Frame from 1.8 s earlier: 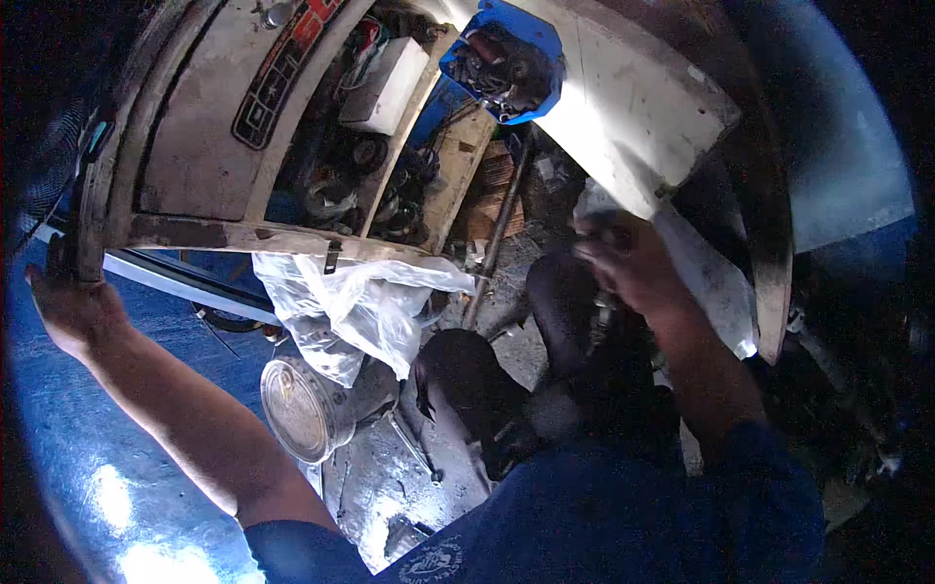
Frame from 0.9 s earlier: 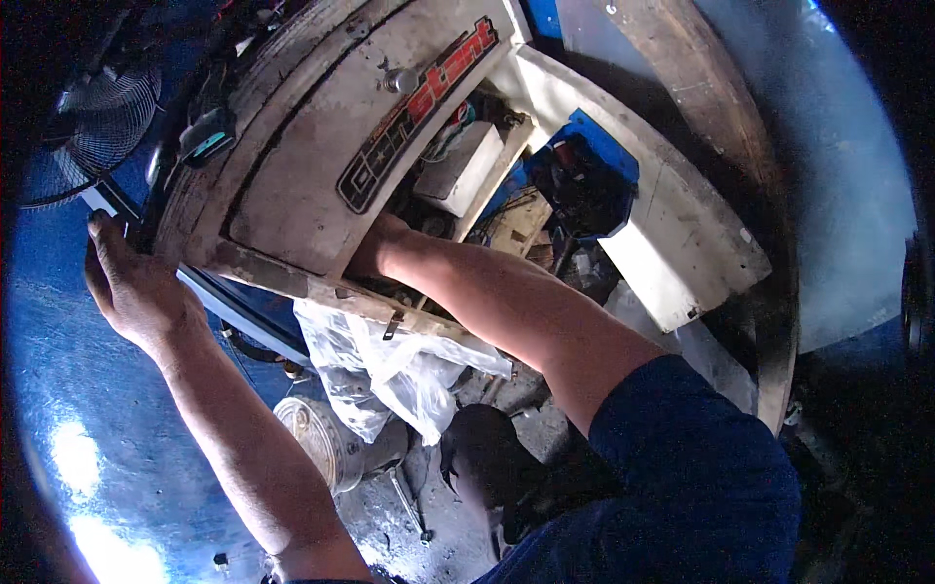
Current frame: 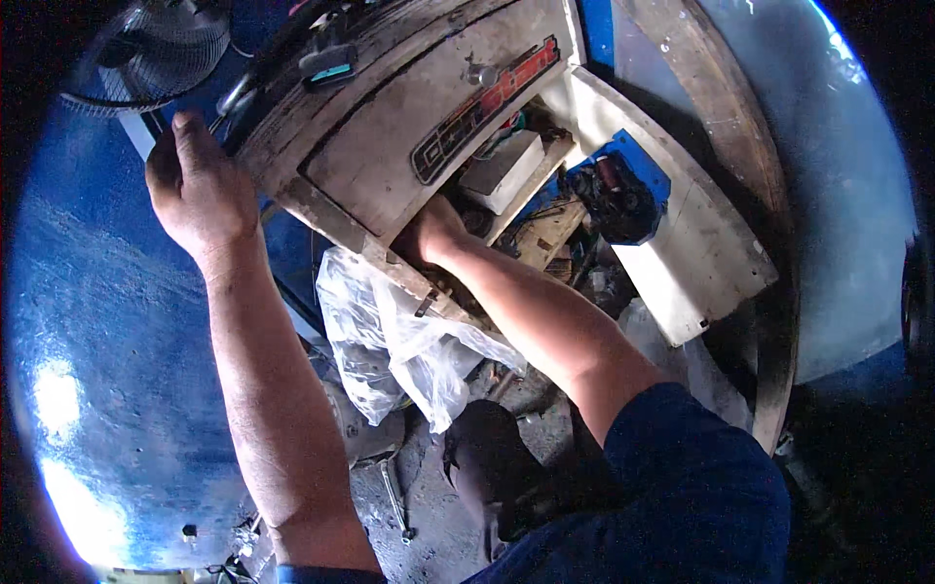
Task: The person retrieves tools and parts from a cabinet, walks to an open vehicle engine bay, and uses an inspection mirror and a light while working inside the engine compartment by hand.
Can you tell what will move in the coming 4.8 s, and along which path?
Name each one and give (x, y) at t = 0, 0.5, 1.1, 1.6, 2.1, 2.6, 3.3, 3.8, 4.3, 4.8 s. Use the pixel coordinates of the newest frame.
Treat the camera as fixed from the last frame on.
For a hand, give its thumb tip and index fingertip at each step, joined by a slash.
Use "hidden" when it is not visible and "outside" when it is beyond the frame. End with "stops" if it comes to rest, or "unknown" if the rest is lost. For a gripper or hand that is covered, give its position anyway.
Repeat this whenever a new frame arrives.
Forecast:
blue plastic socket case: hidden (452, 217) (506, 240) (521, 308) (489, 329) (491, 347) (491, 324) (515, 328) (535, 344) (488, 377)
black bit socket: hidden hidden hidden hidden hidden hidden (463, 354) (487, 366) (512, 378) (480, 414)
black bit socket: hidden hidden hidden hidden hidden hidden (492, 364) (519, 374) (540, 382) (507, 409)
bunch of keys with strap: hidden (477, 265) (556, 320) hidden hidden hidden (616, 360) (581, 410) (589, 411) (558, 412)
left hand: (178, 113)/(205, 118) (183, 111)/(199, 122) (177, 106)/(202, 121) (508, 353)/(467, 318) (516, 350)/(475, 314) (496, 366)/(501, 318) (446, 381)/(471, 316) (471, 402)/(492, 333) (479, 417)/(459, 378) (479, 461)/(471, 448)
right hand: (402, 207)/(398, 198) (450, 199)/(459, 199) (562, 243)/(562, 253) (576, 345)/(583, 295) (532, 359)/(530, 310) (526, 343)/(535, 329) (598, 301)/(600, 304) (573, 325)/(558, 332) (571, 341)/(566, 345) (519, 366)/(512, 362)

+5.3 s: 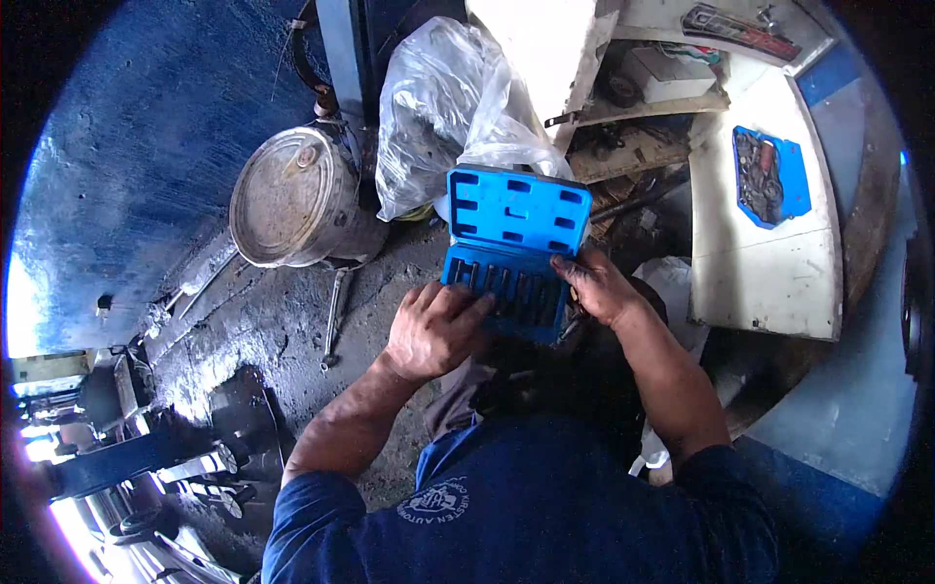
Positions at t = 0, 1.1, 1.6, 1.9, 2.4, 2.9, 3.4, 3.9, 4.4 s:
blue plastic socket case: (514, 253) (580, 242) (592, 237) stops
black bit socket: (486, 283) (451, 165) (454, 148) (461, 146) (467, 136) (471, 143) (469, 148) stops
black bit socket: (522, 295) (573, 286) (586, 287) stops
left hand: (478, 329)/(486, 295) (429, 174)/(441, 149) (447, 163)/(450, 132) (451, 158)/(458, 124) (459, 154)/(462, 127) (474, 157)/(473, 118) stops
right hand: (554, 255)/(546, 245) (612, 258)/(601, 246) (631, 251)/(615, 245) (633, 252)/(618, 241) (635, 254)/(624, 235) (636, 249)/(620, 231) (636, 251)/(623, 232) (631, 255)/(636, 215) (637, 248)/(620, 225)

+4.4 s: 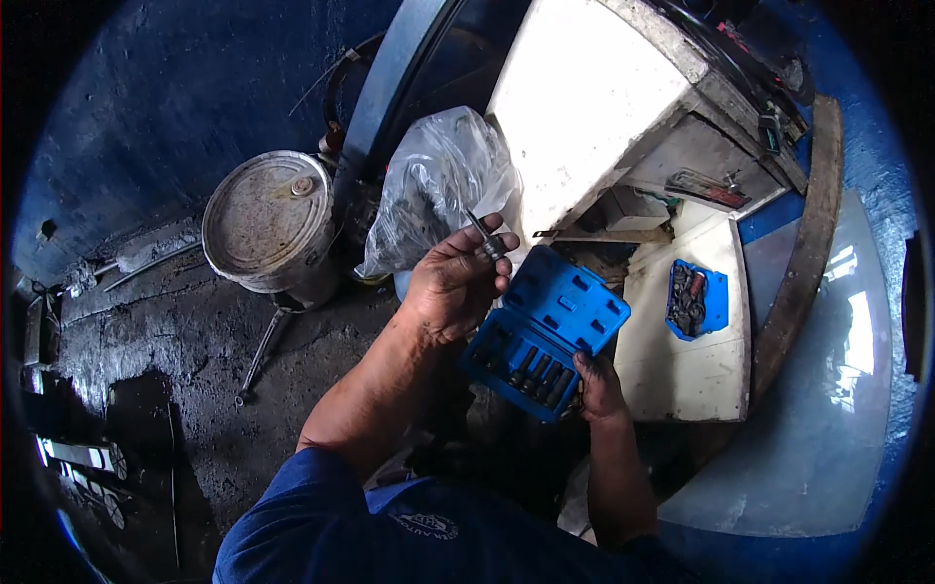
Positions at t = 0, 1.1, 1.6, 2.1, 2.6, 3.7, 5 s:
blue plastic socket case: (545, 334) (541, 322) (550, 327) (540, 327) (571, 322) (559, 328) hidden
black bit socket: (535, 375) (533, 366) (552, 364) hidden hidden hidden hidden
bunch of keys with strap: hidden (562, 404) (555, 415) (545, 415) (566, 414) (569, 424) hidden
left hand: (490, 251)/(498, 217) (524, 377)/(536, 360) (518, 390)/(548, 374) (535, 349)/(551, 334) (475, 350)/(481, 335) (536, 324)/(539, 310) (444, 365)/(445, 354)
right hand: (583, 347)/(568, 327) (568, 356)/(564, 333) (583, 346)/(563, 340) (569, 350)/(551, 344) (601, 347)/(578, 346) (592, 368)/(587, 336) (563, 135)/(562, 124)

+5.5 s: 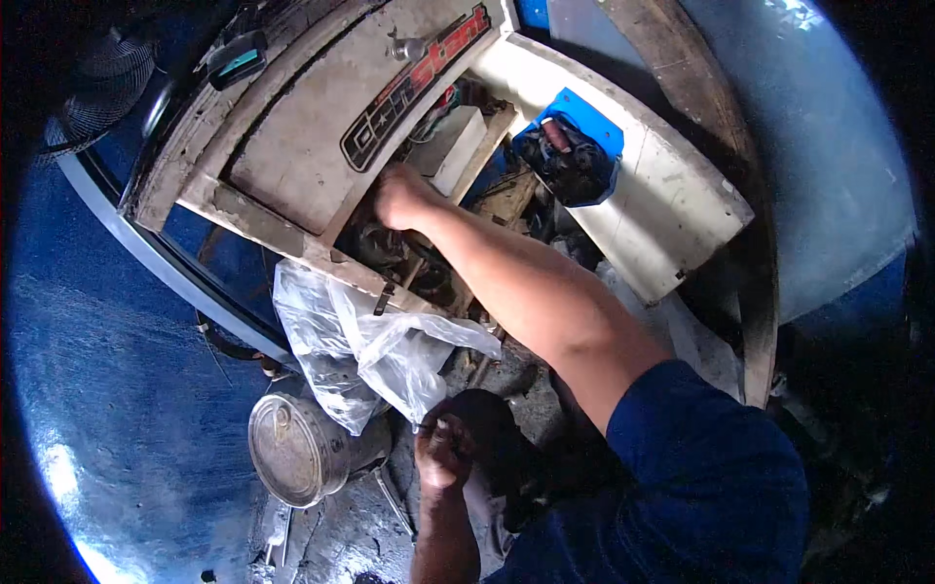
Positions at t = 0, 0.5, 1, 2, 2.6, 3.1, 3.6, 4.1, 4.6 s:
black bit socket: hidden (459, 399) hidden hidden (492, 329) (495, 310) (497, 293) (499, 278) (451, 333)
bunch of keys with strap: hidden (492, 226) (465, 171) (493, 211) (563, 330) (665, 343) (698, 337) (686, 336) hidden
white cabinet door with blue bin: (621, 172) (621, 172) (621, 172) (621, 172) (621, 172) (624, 167) (619, 171) (622, 171) (599, 183)
small metal socket adapter: hidden hidden hidden (434, 157) (521, 302) (552, 215) hidden hidden hidden
left hand: (439, 415)/(446, 397) (479, 387)/(482, 370) (485, 448)/(487, 432) (498, 418)/(497, 405) (527, 313)/(514, 279) (568, 220)/(563, 208) (591, 192)/(577, 178) (521, 272)/(514, 259) (468, 336)/(464, 325)
right hand: (354, 186)/(349, 181) (449, 175)/(448, 166) (415, 145)/(406, 136) (445, 147)/(434, 142) (526, 283)/(522, 273) (648, 295)/(646, 289) (698, 281)/(699, 254) (678, 286)/(675, 274) (631, 314)/(635, 300)

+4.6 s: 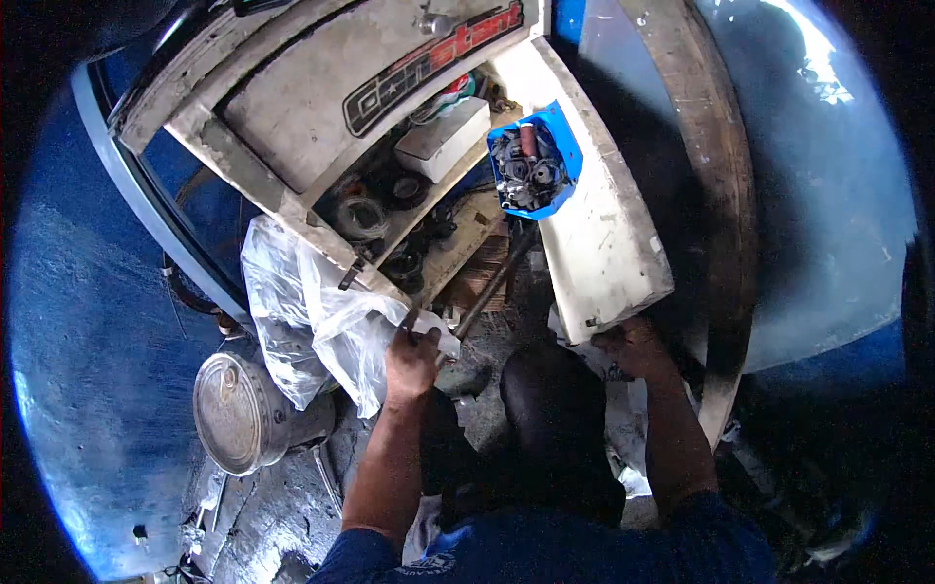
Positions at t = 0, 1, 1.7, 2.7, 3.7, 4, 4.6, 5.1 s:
black bit socket: (409, 321) (341, 344) (359, 318) hidden hidden hidden hidden hidden
bunch of keys with strap: hidden hidden (435, 324) (417, 315) (403, 304) (407, 305) (411, 305) (410, 332)
white cabinet door with blue bin: (584, 201) (470, 192) (445, 177) stops
small padlock: hidden hidden hidden (392, 277) (372, 271) (370, 270) (371, 268) (375, 259)
left hand: (426, 328)/(424, 316) (358, 329)/(348, 316) (382, 307)/(369, 283) (398, 296)/(398, 297) (375, 279)/(386, 288) (374, 272)/(386, 278) (368, 269)/(389, 280) (367, 316)/(387, 326)
right hand: (592, 335)/(599, 322) (452, 307)/(453, 297) (406, 265)/(416, 263) (406, 263)/(397, 249) (381, 254)/(386, 248) (384, 252)/(385, 246) (391, 254)/(387, 243) (443, 315)/(435, 303)

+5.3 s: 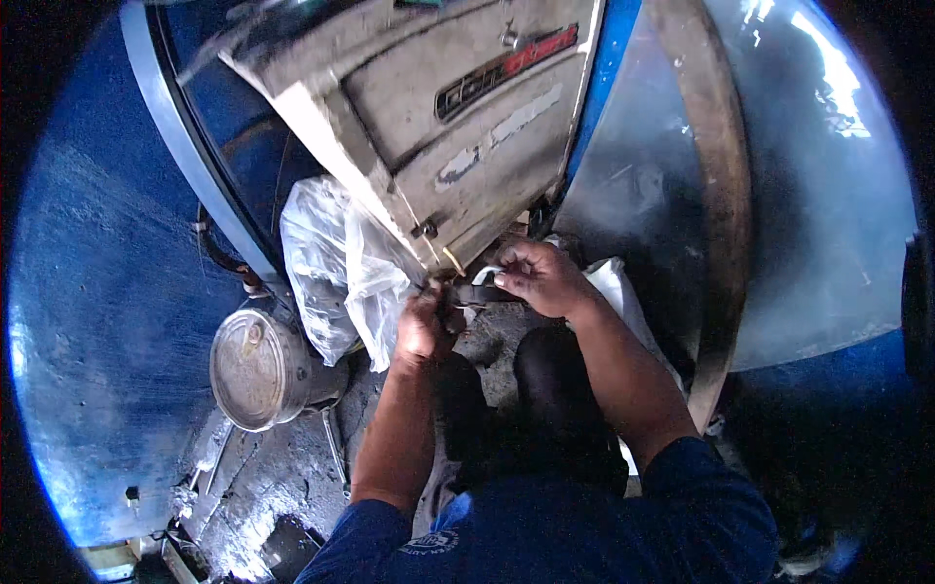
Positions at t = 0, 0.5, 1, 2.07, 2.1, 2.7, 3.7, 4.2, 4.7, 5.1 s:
black bit socket: hidden hidden hidden hidden hidden hidden hidden hidden (124, 555) (138, 578)
bunch of keys with strap: (465, 293) (534, 351) (693, 480) (752, 425) (750, 434) (715, 562) (646, 523) hidden hidden hidden
round inspection mirror: hidden (290, 32) (290, 32) (290, 32) (290, 32) (290, 32) (290, 32) (290, 32) (330, 39) (94, 197)
left hand: (427, 275)/(442, 284) (509, 327)/(503, 303) (626, 516)/(615, 417) outside/(710, 562) outside/(717, 564) unknown
right hand: (495, 275)/(498, 265) (539, 305)/(517, 298) (731, 513)/(604, 425) (775, 433)/(746, 388) (769, 450)/(736, 409) (738, 565)/(690, 569) (687, 517)/(647, 502) (386, 141)/(429, 126) (390, 50)/(393, 63) (158, 142)/(168, 143)

